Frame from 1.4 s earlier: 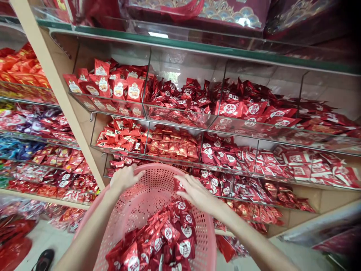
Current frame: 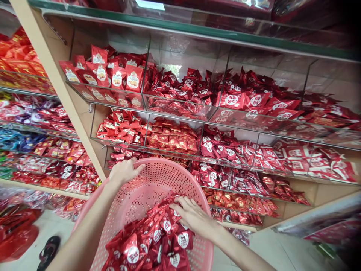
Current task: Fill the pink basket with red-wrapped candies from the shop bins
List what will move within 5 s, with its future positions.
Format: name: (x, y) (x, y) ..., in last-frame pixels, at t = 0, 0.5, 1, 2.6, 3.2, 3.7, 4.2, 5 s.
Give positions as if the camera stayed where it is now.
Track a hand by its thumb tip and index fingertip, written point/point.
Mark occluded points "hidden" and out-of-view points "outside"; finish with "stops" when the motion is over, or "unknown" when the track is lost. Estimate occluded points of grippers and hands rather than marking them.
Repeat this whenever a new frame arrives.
pink perforated plastic basket: (148, 218) (149, 216) (149, 217) (154, 214) (152, 209) (147, 196) (152, 186) (153, 181)
first handful of red-wrapped candies: (176, 206) (180, 198) (183, 200) hidden hidden hidden hidden hidden
right hand: (182, 219)/(170, 206) (186, 203)/(175, 190) (184, 197)/(178, 190) unknown

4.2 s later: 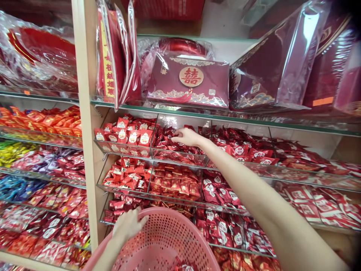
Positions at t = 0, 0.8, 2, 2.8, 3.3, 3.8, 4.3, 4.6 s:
pink perforated plastic basket: (155, 245) (157, 236) (157, 237) (155, 244) (156, 267) outside outside outside
second handful of red-wrapped candies: hidden hidden hidden (176, 141) (175, 140) (192, 134) outside (204, 259)
right hand: (172, 141)/(175, 138) (182, 138)/(178, 138) (182, 149)/(178, 142) (169, 154)/(172, 145) (171, 151)/(174, 145) (186, 137)/(188, 139) outside/(177, 264) outside/(194, 241)

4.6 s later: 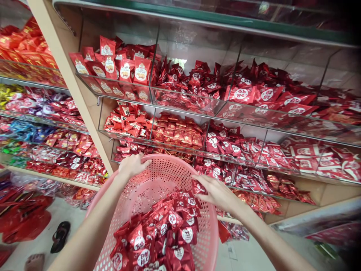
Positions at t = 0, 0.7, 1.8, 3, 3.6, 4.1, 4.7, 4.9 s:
pink perforated plastic basket: (156, 217) (156, 217) (158, 217) (155, 212) (160, 197) (158, 184) (159, 180) (157, 180)
right hand: (198, 196)/(190, 177) (180, 230)/(169, 209) (159, 253)/(155, 223) (193, 219)/(185, 200) (201, 168)/(194, 149) (196, 83)/(200, 78) (181, 94)/(198, 83) (185, 98)/(198, 90)

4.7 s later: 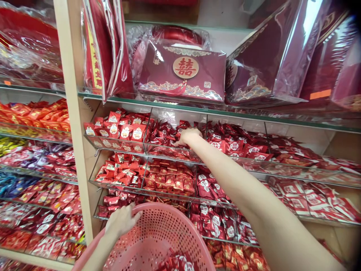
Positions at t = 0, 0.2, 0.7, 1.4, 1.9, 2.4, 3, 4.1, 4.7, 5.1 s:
pink perforated plastic basket: (151, 242) (149, 242) (151, 239) (151, 242) (151, 246) (153, 235) (152, 240) outside outside outside
third handful of red-wrapped candies: hidden hidden hidden hidden (182, 138) (184, 128) (179, 124) (175, 256) outside outside
right hand: (172, 146)/(185, 136) (176, 149)/(185, 141) (171, 145)/(185, 139) (179, 149)/(185, 143) (182, 146)/(185, 135) (180, 132)/(184, 125) (176, 124)/(179, 118) (178, 255)/(176, 241) outside/(164, 264) outside/(170, 260)

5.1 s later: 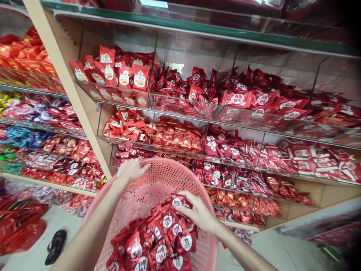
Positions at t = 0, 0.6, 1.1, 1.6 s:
right hand: (179, 207)/(176, 197) (158, 249)/(165, 240) (164, 254)/(169, 237) (170, 207)/(167, 207)

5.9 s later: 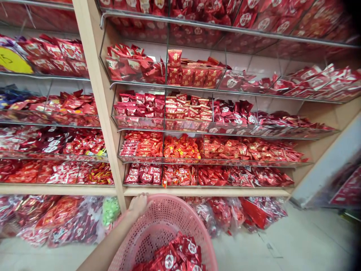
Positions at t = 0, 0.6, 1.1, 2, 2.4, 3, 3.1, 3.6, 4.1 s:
pink perforated plastic basket: (162, 239) (160, 227) (160, 227) (163, 238) (162, 232) (161, 238) (159, 240) stops

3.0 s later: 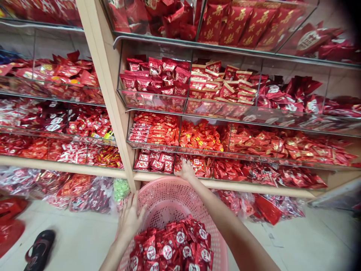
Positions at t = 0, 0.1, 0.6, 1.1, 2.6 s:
left hand: (144, 204)/(138, 192) (143, 205)/(139, 193) (143, 208)/(141, 200) (143, 205)/(142, 196) unknown
right hand: (176, 174)/(181, 163) (177, 173)/(182, 163) (178, 170)/(184, 164) (184, 172)/(191, 167) (166, 217)/(166, 205)

